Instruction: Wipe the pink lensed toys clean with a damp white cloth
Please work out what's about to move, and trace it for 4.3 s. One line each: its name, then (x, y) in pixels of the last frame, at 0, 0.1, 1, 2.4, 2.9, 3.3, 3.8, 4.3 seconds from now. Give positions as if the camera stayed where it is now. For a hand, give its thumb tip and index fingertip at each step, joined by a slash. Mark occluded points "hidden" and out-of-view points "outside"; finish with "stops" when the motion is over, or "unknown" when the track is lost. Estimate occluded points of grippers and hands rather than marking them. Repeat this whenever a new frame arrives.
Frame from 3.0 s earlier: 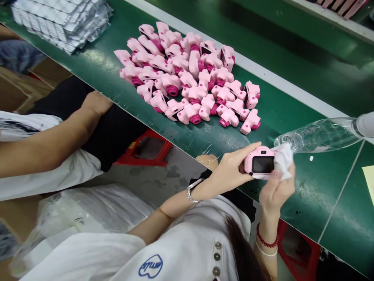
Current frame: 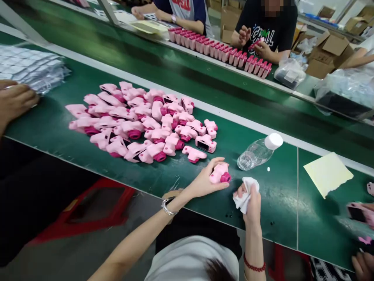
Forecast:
white cloth: hidden (247, 192) (242, 188) (242, 192) (232, 187) (223, 214) (223, 208) (228, 193)
pink toy camera: (220, 174) (214, 181) (211, 190) (209, 197) (207, 195) (208, 189) (199, 199) (201, 203)
left hand: (229, 183)/(227, 162) (212, 173)/(226, 170) (200, 175)/(223, 174) (198, 194)/(214, 185) (196, 183)/(219, 178) (195, 179)/(217, 174) (184, 210)/(194, 190) (186, 201)/(206, 186)

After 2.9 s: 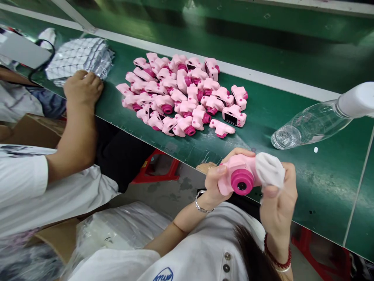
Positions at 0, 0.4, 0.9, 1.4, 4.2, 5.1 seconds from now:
white cloth: (270, 170) (257, 198) (257, 193) (265, 178) hidden hidden
pink toy camera: (240, 176) (240, 168) (230, 180) (233, 186) (215, 188) (236, 196)
left hand: (226, 162)/(253, 157) (225, 156)/(250, 152) (213, 192)/(224, 168) (216, 182)/(238, 166) (205, 171)/(226, 178) (242, 214)/(247, 164)
right hand: (259, 184)/(250, 173) (269, 193)/(252, 205) (249, 193)/(237, 188) (249, 194)/(243, 186) unknown

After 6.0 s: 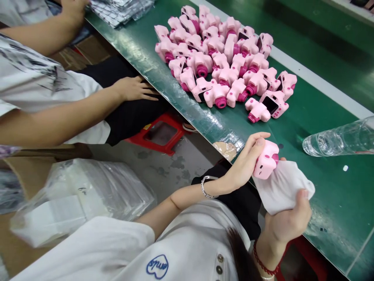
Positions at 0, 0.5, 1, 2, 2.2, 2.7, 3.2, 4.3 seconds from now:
white cloth: (287, 191) (294, 187) (280, 187) (319, 206) (305, 204) (339, 227) outside (328, 203)
pink toy camera: (266, 159) (267, 162) (264, 155) (315, 176) (317, 185) (337, 209) outside outside
clear plastic bottle with white cap: (344, 138) (344, 138) (344, 138) (344, 138) (344, 138) (344, 138) (344, 138) (329, 132)
left hand: (264, 136)/(273, 137) (274, 147)/(273, 140) (271, 147)/(271, 143) (289, 197)/(291, 153) (290, 204)/(303, 163) (308, 223)/(337, 171) (329, 159)/outside (326, 133)/(353, 151)

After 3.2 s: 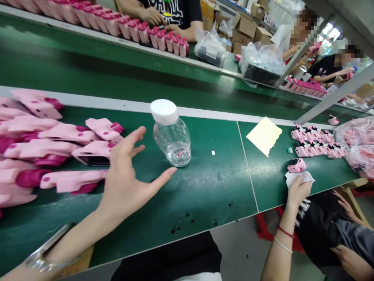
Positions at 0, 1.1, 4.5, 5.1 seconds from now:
white cloth: (299, 180) (209, 188) hidden hidden
clear plastic bottle with white cap: (172, 136) (157, 145) (130, 134) (130, 134)
pink toy camera: hidden hidden (64, 233) (84, 237)
left hand: (168, 167)/(140, 128) (158, 146)/(187, 145) outside (105, 240)/(35, 226)
right hand: (299, 167)/(300, 173) (227, 171)/(217, 167) unknown

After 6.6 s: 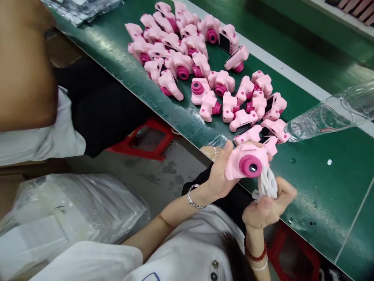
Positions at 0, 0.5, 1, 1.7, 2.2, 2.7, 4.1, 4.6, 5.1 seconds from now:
white cloth: (266, 184) (293, 194) (278, 192) (266, 201) (292, 195) (299, 188) (294, 184) (291, 182) (274, 199)
pink toy camera: (247, 162) (252, 169) (250, 170) (247, 171) (249, 178) (253, 189) (248, 180) (248, 178) (248, 166)
left hand: (240, 136)/(267, 150) (240, 131)/(273, 157) (248, 140)/(274, 155) (241, 135)/(268, 150) (247, 147)/(278, 157) (261, 171)/(274, 174) (252, 153)/(275, 162) (250, 153)/(270, 163) (248, 141)/(271, 156)
right hand: (267, 194)/(258, 190) (316, 199)/(291, 188) (277, 195)/(264, 201) (280, 200)/(261, 197) (292, 190)/(279, 185) (270, 183)/(274, 178) (271, 179)/(270, 173) (264, 183)/(266, 168) (279, 205)/(266, 212)

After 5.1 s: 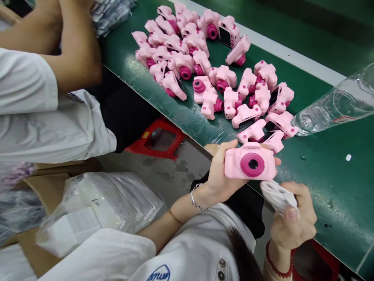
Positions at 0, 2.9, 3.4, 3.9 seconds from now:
white cloth: (279, 197) (266, 186) (285, 179) (314, 179)
pink toy camera: (250, 162) (270, 156) (262, 158) (284, 169)
left hand: (247, 136)/(274, 151) (265, 131)/(283, 132) (263, 130)/(280, 136) (313, 231)/(285, 135)
right hand: (284, 204)/(270, 211) (267, 199)/(258, 201) (279, 188)/(266, 178) (289, 176)/(287, 160)

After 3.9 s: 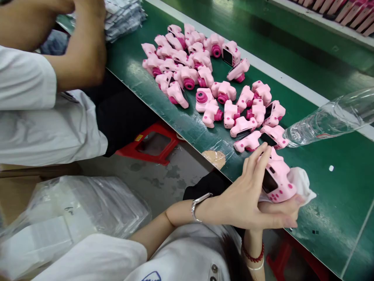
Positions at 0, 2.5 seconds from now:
pink toy camera: (276, 178) outside

